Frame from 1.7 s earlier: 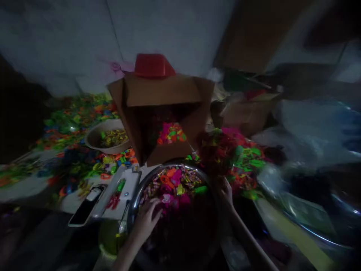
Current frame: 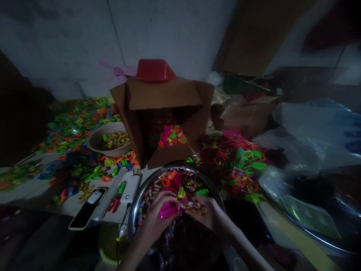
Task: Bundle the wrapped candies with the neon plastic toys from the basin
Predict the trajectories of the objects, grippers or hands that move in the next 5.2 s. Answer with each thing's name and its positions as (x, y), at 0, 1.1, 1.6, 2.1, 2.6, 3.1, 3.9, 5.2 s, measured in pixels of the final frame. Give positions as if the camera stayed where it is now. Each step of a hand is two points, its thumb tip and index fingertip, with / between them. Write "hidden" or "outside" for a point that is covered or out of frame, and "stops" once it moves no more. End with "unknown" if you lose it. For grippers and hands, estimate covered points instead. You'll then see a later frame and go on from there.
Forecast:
pink plastic toy: hidden hidden (164, 212) (167, 210) (166, 214) (168, 214) (171, 216) hidden
handful of wrapped candies: (193, 205) hidden hidden (193, 208) (192, 217) (191, 219) (192, 218) (197, 221)
left hand: (179, 210)/(177, 203) (181, 224)/(181, 202) (161, 218)/(165, 211) (169, 215)/(171, 206) (175, 217)/(171, 208) (178, 218)/(172, 211) (177, 216)/(175, 213) unknown

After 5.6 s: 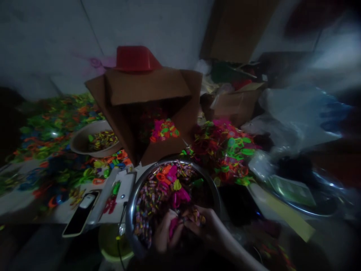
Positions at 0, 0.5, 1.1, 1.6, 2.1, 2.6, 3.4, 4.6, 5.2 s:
pink plastic toy: (173, 225) (174, 229) (213, 142) hidden hidden hidden hidden hidden hidden
pink plastic toy: hidden hidden hidden (162, 193) (169, 202) (175, 205) hidden hidden hidden
pink plastic toy: (175, 200) (175, 200) (175, 200) (175, 200) (175, 200) (175, 200) (175, 200) (174, 196) (174, 209)
handful of wrapped candies: (196, 218) (194, 219) (201, 199) (205, 186) (190, 202) (189, 208) hidden hidden (196, 212)
left hand: (180, 223)/(180, 221) (178, 224)/(180, 224) (156, 187)/(154, 187) (159, 190)/(158, 191) (175, 204)/(174, 199) (175, 209)/(182, 195) (181, 226)/(186, 224) (170, 202)/(171, 198) (180, 210)/(177, 212)
right hand: (184, 222)/(182, 222) (182, 226)/(183, 223) (234, 162)/(231, 163) (197, 186)/(199, 189) (182, 205)/(180, 203) (186, 207)/(178, 205) (184, 227)/(183, 226) unknown

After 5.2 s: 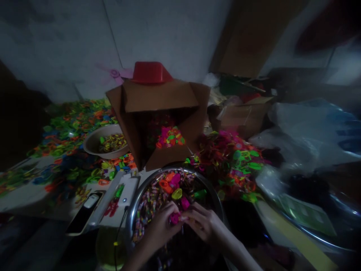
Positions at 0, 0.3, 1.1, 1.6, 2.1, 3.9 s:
pink plastic toy: (175, 218) (176, 219) (174, 231) (173, 232) (181, 234) hidden
yellow plastic toy: (177, 193) (177, 193) (177, 193) (177, 193) (177, 193) (189, 211)
handful of wrapped candies: (197, 224) (200, 225) (200, 233) (200, 236) hidden (201, 211)
left hand: (181, 220)/(178, 222) (183, 223)/(181, 219) (179, 231)/(179, 228) (180, 232)/(181, 231) (187, 234)/(186, 228) (190, 210)/(193, 202)
right hand: (187, 221)/(178, 217) (188, 223)/(180, 218) (187, 229)/(181, 227) (187, 231)/(180, 229) (196, 230)/(190, 233) (195, 211)/(195, 211)

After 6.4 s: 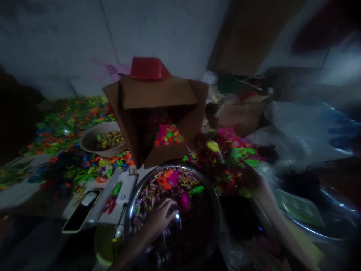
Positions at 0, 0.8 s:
left hand: (177, 211)/(178, 207) (191, 205)/(189, 203)
right hand: (231, 179)/(228, 176) (196, 203)/(187, 197)

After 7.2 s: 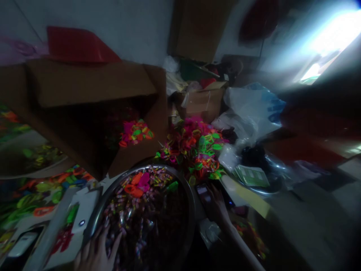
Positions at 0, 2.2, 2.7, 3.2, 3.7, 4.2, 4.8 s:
right hand: (204, 198)/(205, 187) (142, 209)/(147, 206) (132, 218)/(139, 209) (132, 220)/(134, 210) (140, 214)/(141, 206) (137, 221)/(128, 220) (133, 226)/(129, 226)

